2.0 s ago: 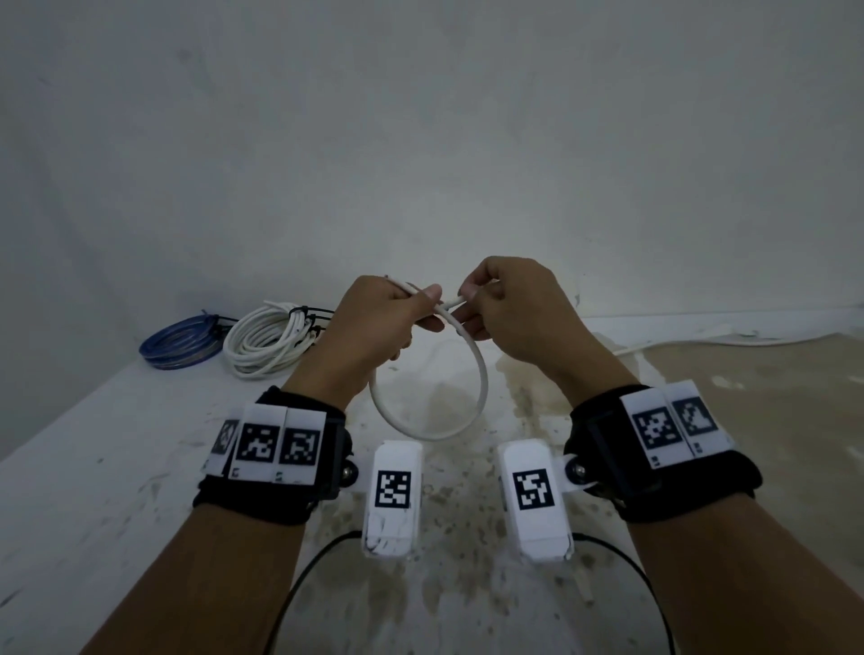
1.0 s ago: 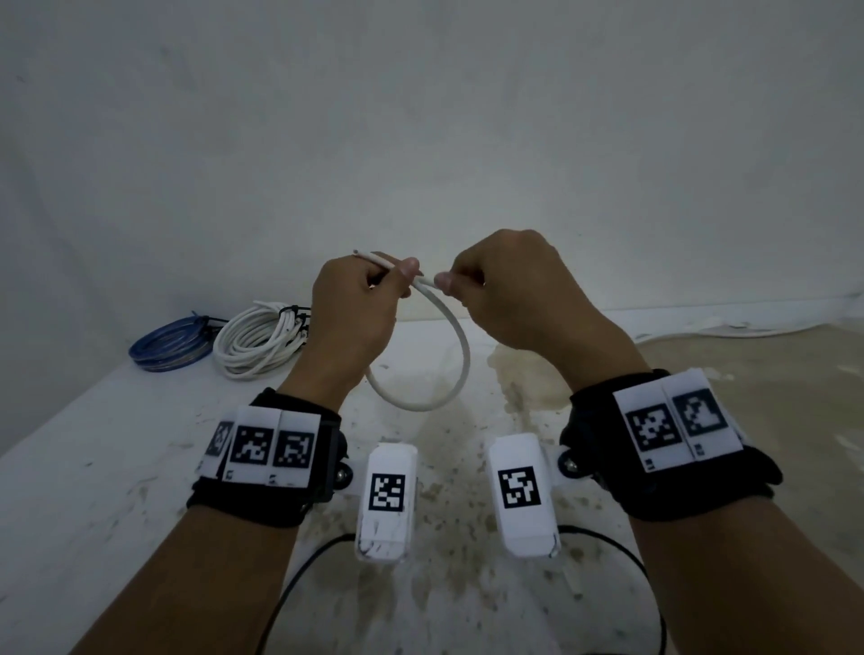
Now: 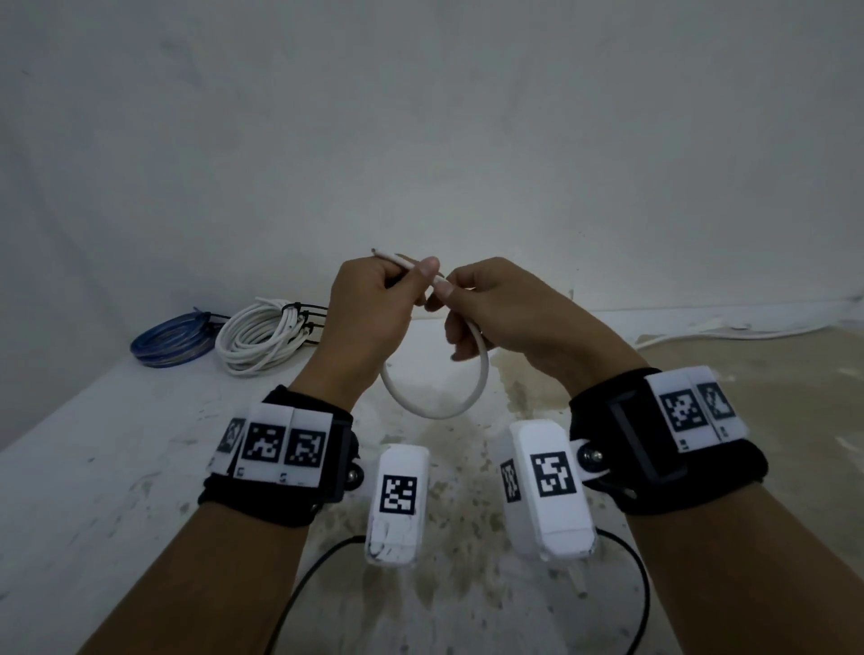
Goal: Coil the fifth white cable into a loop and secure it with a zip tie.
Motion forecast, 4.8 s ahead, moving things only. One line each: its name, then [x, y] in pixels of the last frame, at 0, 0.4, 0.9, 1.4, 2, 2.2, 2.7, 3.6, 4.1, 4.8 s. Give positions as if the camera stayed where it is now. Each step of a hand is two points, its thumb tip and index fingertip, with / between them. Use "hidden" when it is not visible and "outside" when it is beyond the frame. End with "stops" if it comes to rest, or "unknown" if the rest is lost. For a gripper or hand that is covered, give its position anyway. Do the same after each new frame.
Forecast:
white cable: [435, 351] [436, 354] [443, 353] [504, 98] [677, 130] [693, 140] [620, 155] [462, 190] [400, 241] [402, 254]
left hand: [430, 255]/[429, 294] [426, 268]/[436, 289] [436, 260]/[440, 298] [584, 267]/[644, 303] [556, 275]/[567, 257] [578, 278]/[591, 261] [522, 128]/[547, 142] [333, 148]/[342, 186] [323, 130]/[379, 189] [360, 141]/[400, 185]
right hand: [434, 273]/[432, 311] [442, 287]/[439, 322] [439, 275]/[450, 319] [586, 54]/[567, 89] [812, 43]/[782, 92] [824, 35]/[777, 104] [726, 68]/[710, 114] [557, 135]/[548, 163] [464, 164]/[453, 218] [446, 173]/[455, 225]

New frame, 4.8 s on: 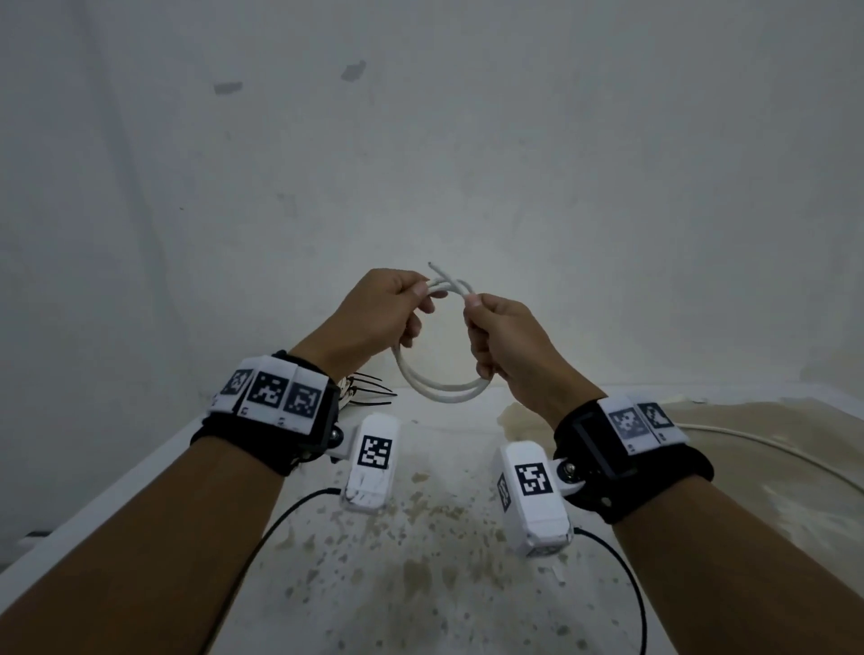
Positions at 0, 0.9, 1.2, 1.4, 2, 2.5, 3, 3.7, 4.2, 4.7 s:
white cable: [441, 342] [453, 335] [442, 340] [438, 343] [453, 333] [465, 322] [508, 293] [549, 306] [520, 307] [493, 323]
left hand: [421, 281]/[442, 304] [437, 270]/[460, 288] [449, 262]/[458, 301] [447, 258]/[454, 309] [441, 250]/[444, 292] [438, 272]/[424, 292] [506, 358]/[530, 352] [491, 281]/[507, 288] [470, 283]/[479, 280] [467, 276]/[475, 288]
right hand: [468, 298]/[473, 327] [485, 281]/[477, 315] [465, 286]/[464, 322] [481, 266]/[468, 295] [471, 287]/[481, 306] [498, 279]/[502, 307] [565, 262]/[553, 293] [607, 276]/[599, 304] [582, 283]/[573, 305] [547, 285]/[535, 317]

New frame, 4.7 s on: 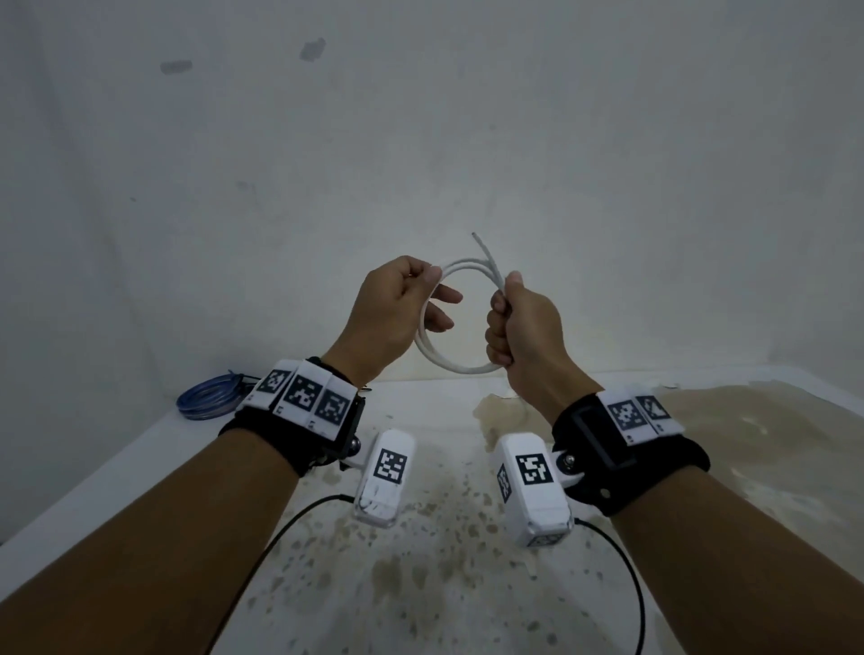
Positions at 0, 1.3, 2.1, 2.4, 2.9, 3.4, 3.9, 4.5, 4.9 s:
white cable: [462, 315] [439, 318] [476, 290] [503, 261] [496, 292] [478, 305] [451, 318] [443, 320] [444, 330]
left hand: [433, 266]/[442, 279] [441, 246]/[437, 281] [449, 256]/[425, 264] [489, 334]/[512, 365] [461, 343]/[470, 334] [420, 281]/[442, 297] [410, 261]/[431, 273] [412, 274]/[432, 250] [408, 285]/[432, 276]
right hand: [516, 275]/[504, 308] [483, 255]/[479, 279] [516, 251]/[504, 284] [559, 235]/[533, 264] [555, 260]/[537, 284] [535, 284]/[518, 302] [505, 293]/[488, 318] [492, 286]/[481, 316] [490, 293]/[481, 323]

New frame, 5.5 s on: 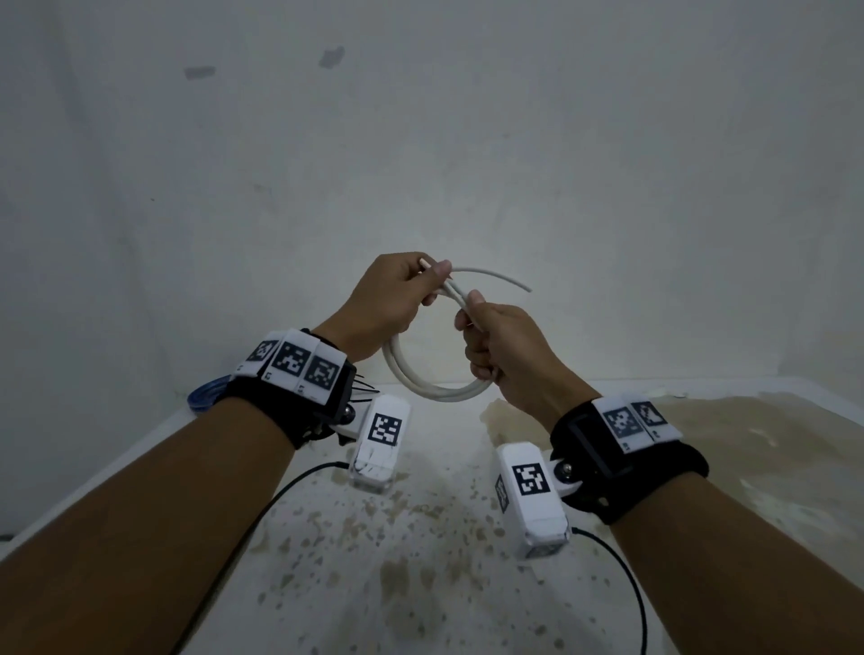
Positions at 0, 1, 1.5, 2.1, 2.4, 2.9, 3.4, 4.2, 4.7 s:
white cable: [439, 340] [449, 356] [454, 396] [493, 412] [572, 451] [652, 485] [626, 480] [441, 398] [427, 387]
black zip tie: hidden hidden hidden outside outside outside [795, 496] [448, 358] [431, 340]
left hand: [446, 260]/[443, 291] [433, 289]/[436, 317] [448, 337]/[445, 351] [496, 332]/[492, 358] [588, 368]/[574, 393] [682, 388]/[661, 417] [651, 384]/[632, 412] [441, 337]/[443, 345] [417, 328]/[407, 356]
right hand: [474, 287]/[460, 327] [484, 298]/[463, 337] [466, 328]/[473, 355] [522, 344]/[518, 369] [656, 366]/[626, 417] outside outside [453, 340]/[455, 337] [429, 357]/[426, 341]

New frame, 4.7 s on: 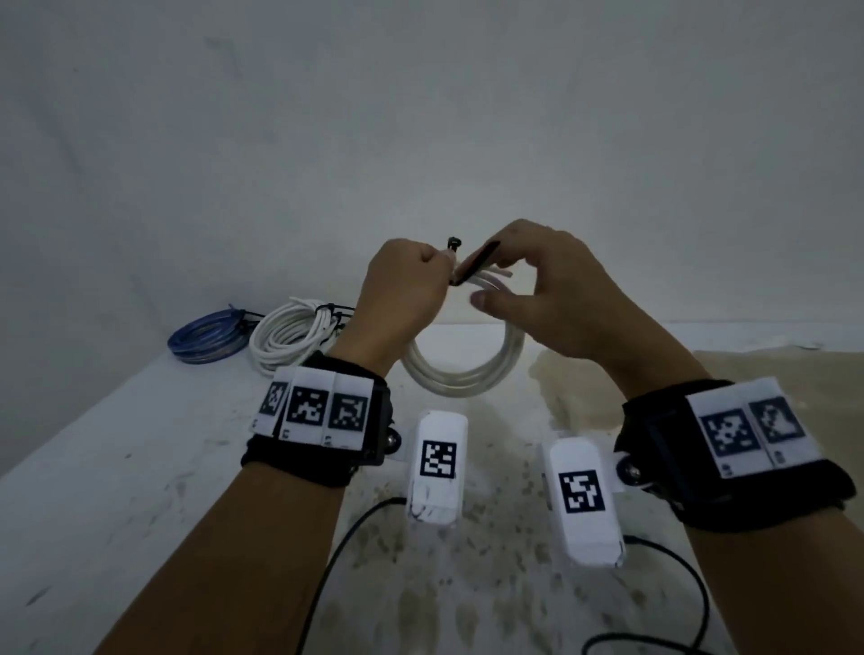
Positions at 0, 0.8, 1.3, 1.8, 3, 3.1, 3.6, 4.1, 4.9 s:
white cable: [463, 336] [473, 351] [465, 361] [471, 355] [492, 359] [502, 368] [511, 365] [536, 374] [513, 370]
black zip tie: [471, 267] [483, 282] [492, 293] [485, 285] [516, 298] [530, 294] [533, 265] [555, 266] [512, 246]
left hand: [449, 248]/[434, 291] [457, 259]/[451, 294] [469, 276]/[475, 300] [465, 266]/[458, 298] [506, 284]/[513, 308] [520, 288]/[527, 319] [507, 268]/[517, 281] [528, 277]/[541, 302] [490, 277]/[507, 292]
right hand: [469, 294]/[465, 268] [502, 251]/[482, 242] [511, 272]/[491, 262] [507, 262]/[486, 255] [517, 261]/[518, 268] [534, 253]/[532, 259] [518, 238]/[536, 263] [538, 233]/[568, 256] [493, 250]/[514, 267]

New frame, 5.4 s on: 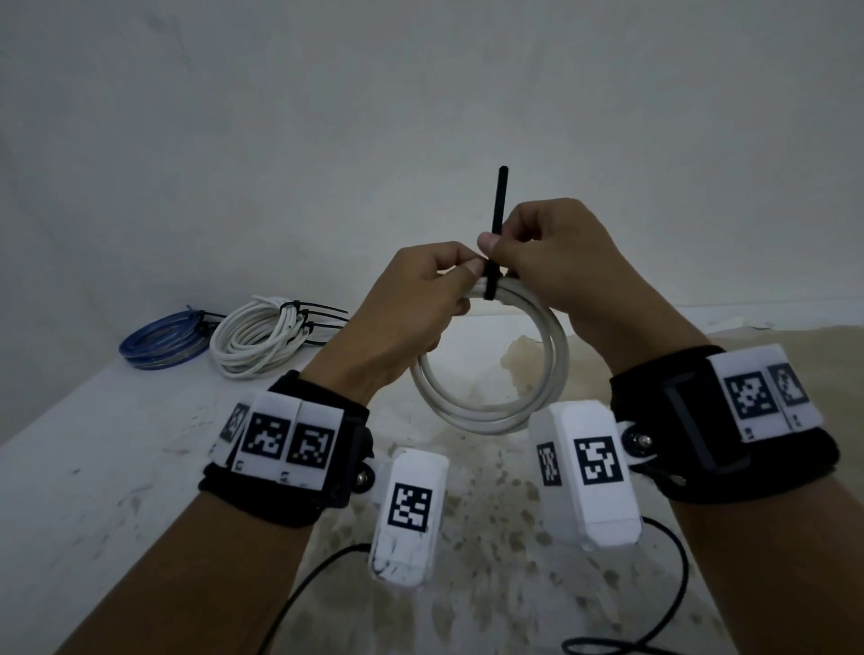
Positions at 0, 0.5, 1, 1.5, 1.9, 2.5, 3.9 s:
white cable: [489, 357] [490, 360] [478, 366] [489, 372] [475, 355] [368, 258] [250, 321]
black zip tie: [497, 235] [500, 245] [495, 251] [500, 258] [483, 253] [443, 125] [302, 277]
left hand: [472, 258]/[493, 280] [492, 258]/[496, 291] [493, 271]/[485, 303] [494, 274]/[488, 312] [485, 233]/[471, 287] [277, 175]/[325, 186] [170, 330]/[156, 337]
right hand: [480, 233]/[501, 257] [482, 247]/[503, 266] [481, 252]/[498, 273] [485, 261]/[502, 280] [475, 231]/[468, 273] [413, 103]/[419, 152] [280, 284]/[296, 307]

